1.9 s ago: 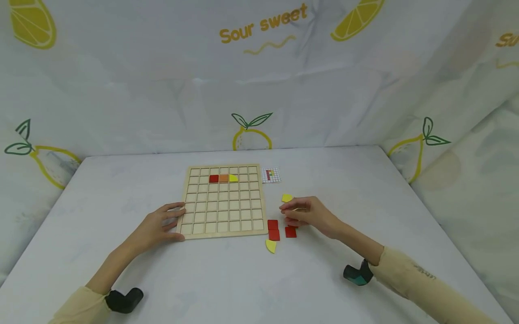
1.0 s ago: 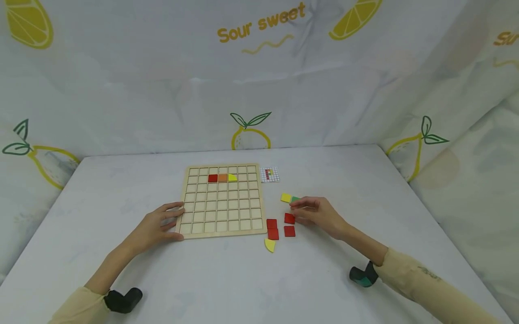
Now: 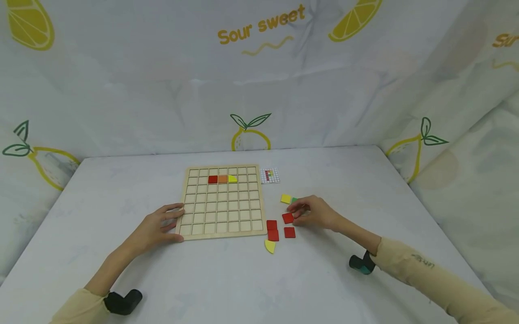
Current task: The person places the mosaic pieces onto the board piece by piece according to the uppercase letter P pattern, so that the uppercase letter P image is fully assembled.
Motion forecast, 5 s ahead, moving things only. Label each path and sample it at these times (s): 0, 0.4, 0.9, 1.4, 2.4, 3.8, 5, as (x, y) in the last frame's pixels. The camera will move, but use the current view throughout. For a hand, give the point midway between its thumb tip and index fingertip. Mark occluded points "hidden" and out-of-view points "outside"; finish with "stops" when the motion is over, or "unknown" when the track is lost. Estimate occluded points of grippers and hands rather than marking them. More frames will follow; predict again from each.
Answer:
red square tile: (288, 218) (286, 218) (289, 212) (289, 210) (267, 196) (222, 184) (215, 188)
right hand: (296, 217) (296, 219) (297, 213) (298, 210) (276, 196) (232, 182) (224, 187)

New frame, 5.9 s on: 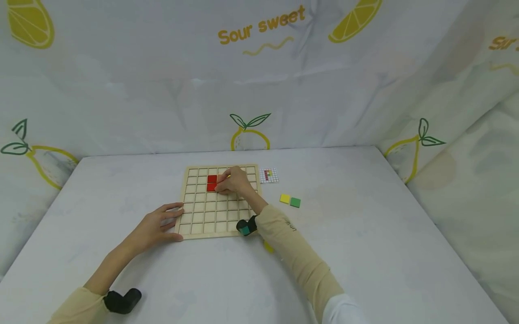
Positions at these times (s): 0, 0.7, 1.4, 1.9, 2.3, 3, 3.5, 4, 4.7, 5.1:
red square tile: (288, 232) (288, 232) (288, 232) (288, 232) (288, 232) (290, 232) (292, 228) (292, 221) (280, 207) (267, 201)
right hand: (222, 186) (228, 181) (272, 202) (296, 223) (297, 230) (297, 233) (300, 229) (301, 220) (288, 207) (275, 201)

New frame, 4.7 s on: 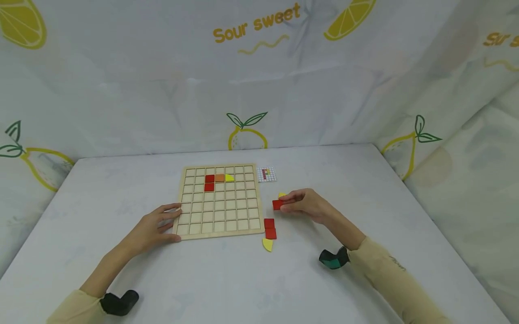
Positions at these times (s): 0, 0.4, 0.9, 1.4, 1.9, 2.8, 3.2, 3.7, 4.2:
red square tile: (278, 205) (265, 200) (243, 194) (228, 192) (219, 192) (211, 195) stops
right hand: (286, 205) (273, 199) (252, 194) (236, 190) (227, 190) (218, 194) stops

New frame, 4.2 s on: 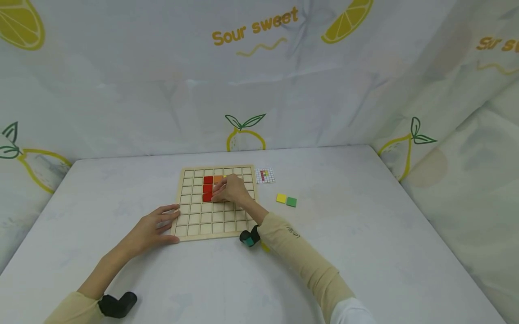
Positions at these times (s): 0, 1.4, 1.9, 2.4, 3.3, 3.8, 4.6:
right hand: (218, 196) (261, 201) (279, 216) (276, 219) (279, 222) (276, 216) (274, 223)

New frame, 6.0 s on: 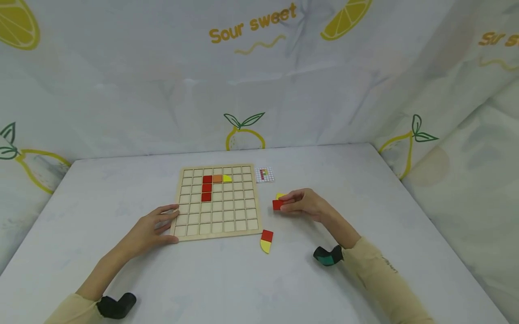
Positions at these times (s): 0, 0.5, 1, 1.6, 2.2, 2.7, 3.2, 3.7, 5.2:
red square tile: (277, 205) (269, 202) (256, 200) (235, 200) (219, 200) (212, 204) (209, 206) stops
right hand: (286, 205) (277, 201) (265, 198) (243, 198) (228, 199) (220, 203) (217, 206) (216, 207) (256, 202)

